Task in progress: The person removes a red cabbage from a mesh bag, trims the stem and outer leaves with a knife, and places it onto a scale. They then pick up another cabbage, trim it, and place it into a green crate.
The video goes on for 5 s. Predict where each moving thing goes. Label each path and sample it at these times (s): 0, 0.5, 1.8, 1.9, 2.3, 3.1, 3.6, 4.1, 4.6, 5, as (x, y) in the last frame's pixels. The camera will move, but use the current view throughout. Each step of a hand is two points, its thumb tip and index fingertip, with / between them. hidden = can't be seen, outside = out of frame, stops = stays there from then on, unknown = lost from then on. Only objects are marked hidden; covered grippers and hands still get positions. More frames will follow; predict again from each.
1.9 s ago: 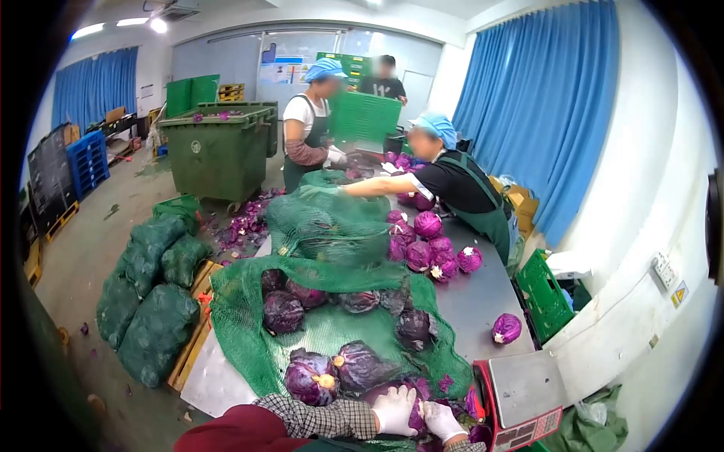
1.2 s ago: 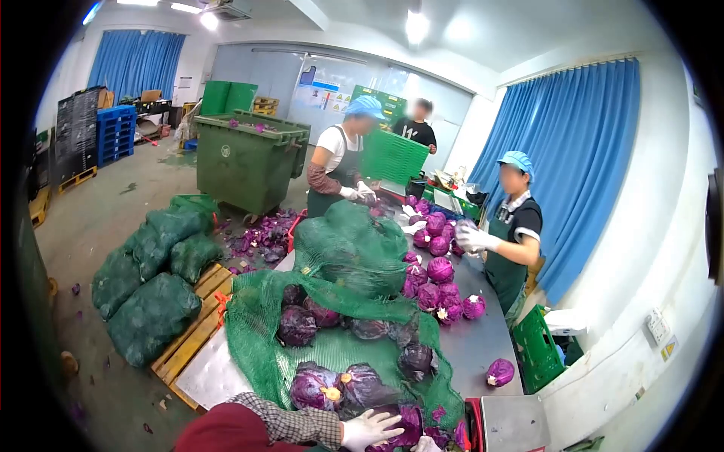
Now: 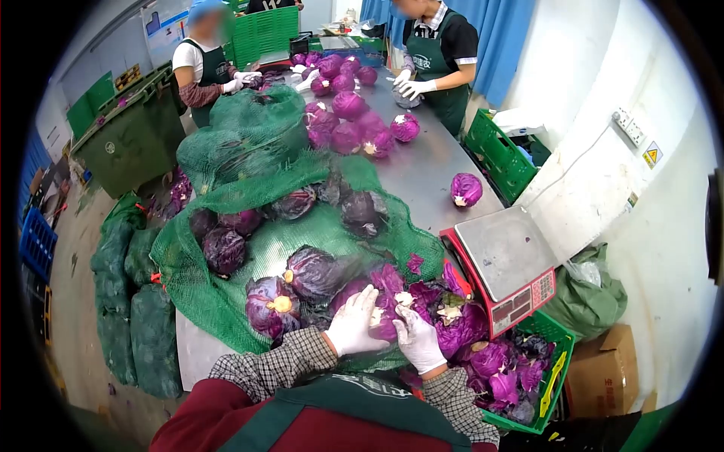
red cabbage: (377, 316) (380, 321) (387, 324) (391, 323) (384, 322) (362, 321) (359, 323) (375, 325) stops
curved knife: hidden hidden (408, 308) (415, 309) (412, 304) (395, 319) hidden hidden hidden (382, 309)
left hand: (385, 343)/(376, 289) (388, 347)/(375, 292) (400, 350)/(396, 301) (400, 350)/(397, 303) (391, 350)/(384, 302) (364, 352)/(348, 292) (361, 344)/(352, 292) (378, 353)/(368, 295) (374, 355)/(370, 296) (374, 355)/(374, 297)
right hand: (398, 320)/(400, 310) (421, 323)/(431, 307) (413, 327)/(416, 315) (419, 324)/(420, 316) (406, 317)/(410, 309) (381, 334)/(387, 315) (416, 326)/(428, 309) (411, 317)/(414, 312) (388, 331)/(386, 305) (390, 325)/(386, 310)

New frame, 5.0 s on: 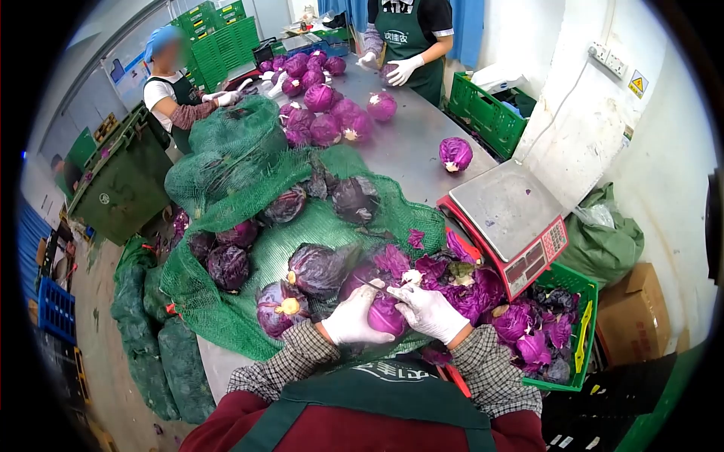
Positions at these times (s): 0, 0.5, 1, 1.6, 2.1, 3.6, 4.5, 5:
red cabbage: (384, 314) (384, 312) (387, 313) (370, 301) (383, 297) (382, 310) (377, 302) (391, 308)
curved knife: (387, 292) (395, 287) (424, 251) (421, 296) (432, 290) (430, 299) (423, 304) (436, 307)
left hand: (389, 339)/(379, 281) (387, 339)/(383, 281) (390, 343)/(373, 273) (369, 307)/(366, 273) (349, 277)/(390, 272) (352, 283)/(393, 280) (347, 277)/(384, 274) (358, 289)/(395, 283)
right hand: (398, 306)/(391, 292) (399, 310)/(391, 290) (411, 270)/(415, 257) (420, 318)/(422, 315) (418, 316)/(426, 294) (420, 319)/(421, 303) (413, 322)/(412, 315) (418, 338)/(415, 335)

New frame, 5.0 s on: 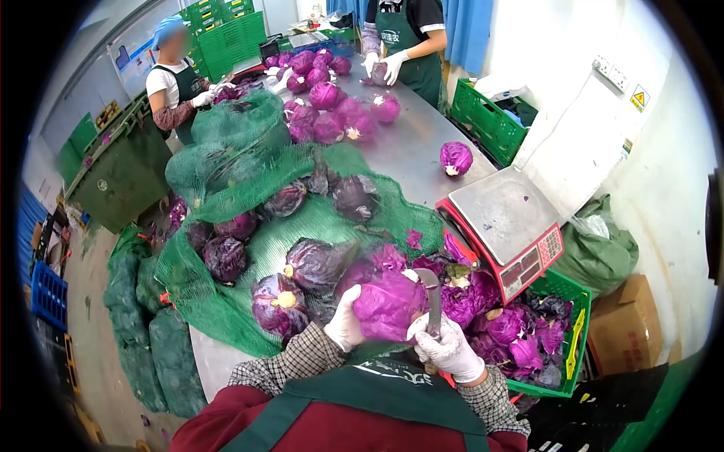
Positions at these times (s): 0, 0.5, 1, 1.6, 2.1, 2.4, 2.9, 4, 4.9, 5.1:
red cabbage: (388, 305) (360, 289) (371, 305) (359, 284) (366, 288) (368, 290) (358, 291) (367, 301) (353, 296) (349, 296)
curved knife: (433, 305) (459, 298) (415, 294) (427, 324) (399, 308) (400, 310) (432, 291) (420, 292) (479, 285) (438, 295)
left hand: (357, 283)/(393, 280) (327, 261)/(369, 262) (345, 267)/(387, 277) (327, 264)/(366, 262) (332, 261)/(376, 259) (331, 267)/(375, 269) (326, 269)/(364, 266) (320, 298)/(362, 270) (313, 285)/(350, 273) (329, 282)/(348, 267)
right hand: (415, 335)/(411, 332) (446, 321)/(447, 307) (410, 311)/(407, 295) (416, 343)/(414, 336) (389, 321)/(391, 292) (387, 316)/(390, 299) (415, 311)/(422, 299) (400, 315)/(402, 317) (449, 314)/(448, 317) (429, 317)/(435, 318)

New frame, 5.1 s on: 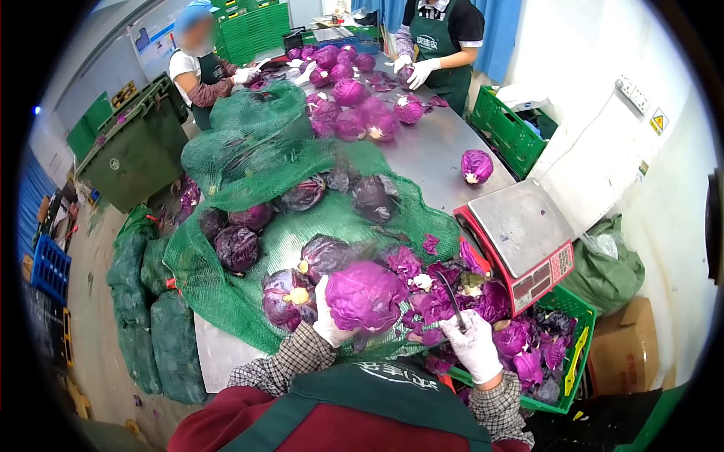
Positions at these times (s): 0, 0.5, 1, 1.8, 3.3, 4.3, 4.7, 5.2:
curved knife: (454, 303) (414, 296) (440, 273) (413, 291) (445, 279) (414, 290) (440, 274) (420, 295)
left hand: (346, 281)/(365, 268) (323, 284)/(363, 270) (345, 279)/(383, 275) (346, 276)/(384, 280) (332, 276)/(374, 274) (338, 271)/(381, 269) (391, 334)/(384, 281) (335, 268)/(372, 256)
right hand: (443, 325)/(448, 326) (398, 319)/(405, 309) (423, 293)/(424, 295) (408, 304)/(412, 301) (427, 298)/(430, 286) (400, 303)/(400, 278) (413, 289)/(410, 288) (406, 312)/(409, 298)

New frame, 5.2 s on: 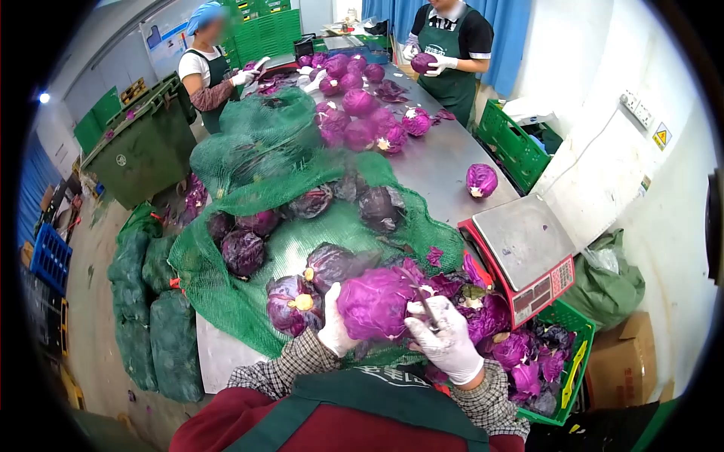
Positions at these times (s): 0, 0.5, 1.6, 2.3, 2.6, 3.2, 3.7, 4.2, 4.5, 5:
red cabbage: (376, 304) (386, 307) (395, 308) (398, 308) (395, 314) (407, 316) (405, 321) (404, 323) (391, 311) (406, 327)
curved knife: (424, 305) (433, 321) (416, 301) (414, 294) (433, 278) (469, 324) (438, 319) (451, 324) (494, 324) (484, 308)
left hand: (342, 276)/(378, 266) (349, 286)/(396, 298) (401, 333)/(391, 279) (413, 326)/(398, 278) (403, 337)/(388, 288) (407, 337)/(394, 280) (402, 342)/(390, 293) (407, 345)/(395, 295) (371, 283)/(410, 287) (406, 301)/(439, 312)
right hand: (410, 322)/(413, 308) (412, 325)/(423, 292) (416, 322)/(422, 303) (416, 308)/(424, 287) (435, 301)/(436, 292) (459, 336)/(473, 312) (419, 338)/(430, 323) (435, 351)/(437, 342) (478, 347)/(488, 327) (452, 336)/(453, 321)

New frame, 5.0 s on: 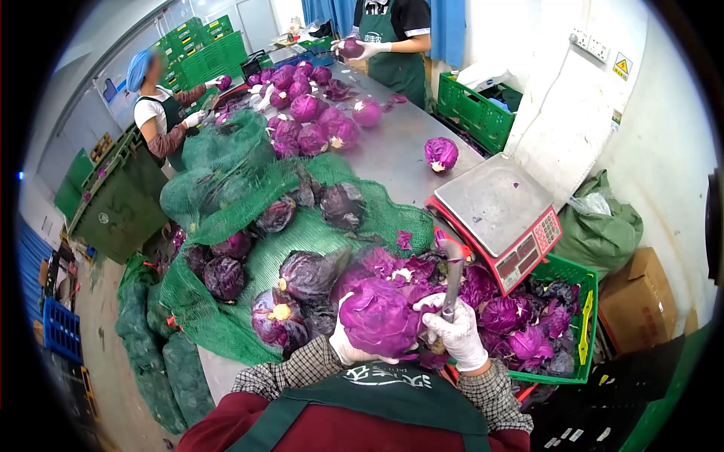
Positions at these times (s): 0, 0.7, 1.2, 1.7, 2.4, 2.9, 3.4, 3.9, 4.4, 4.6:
red cabbage: (379, 318) (376, 305) (372, 302) (376, 307) (382, 315) (388, 321) (394, 312) (509, 197) (500, 195) (500, 195)
curved knife: (452, 282) (442, 296) (383, 301) (387, 297) (445, 275) (440, 306) (401, 311) (528, 336) (437, 315) (433, 282)
left hand: (373, 292)/(410, 295) (342, 279)/(392, 278) (336, 286)/(382, 276) unknown
right hand: (423, 318)/(422, 303) (434, 312)/(440, 284) (398, 326)/(410, 288) (403, 321)/(408, 285) (443, 302)/(453, 282) (436, 307)/(437, 298) (410, 333)/(415, 295) (502, 351)/(503, 348) (429, 343)/(432, 327) (426, 315)/(432, 290)

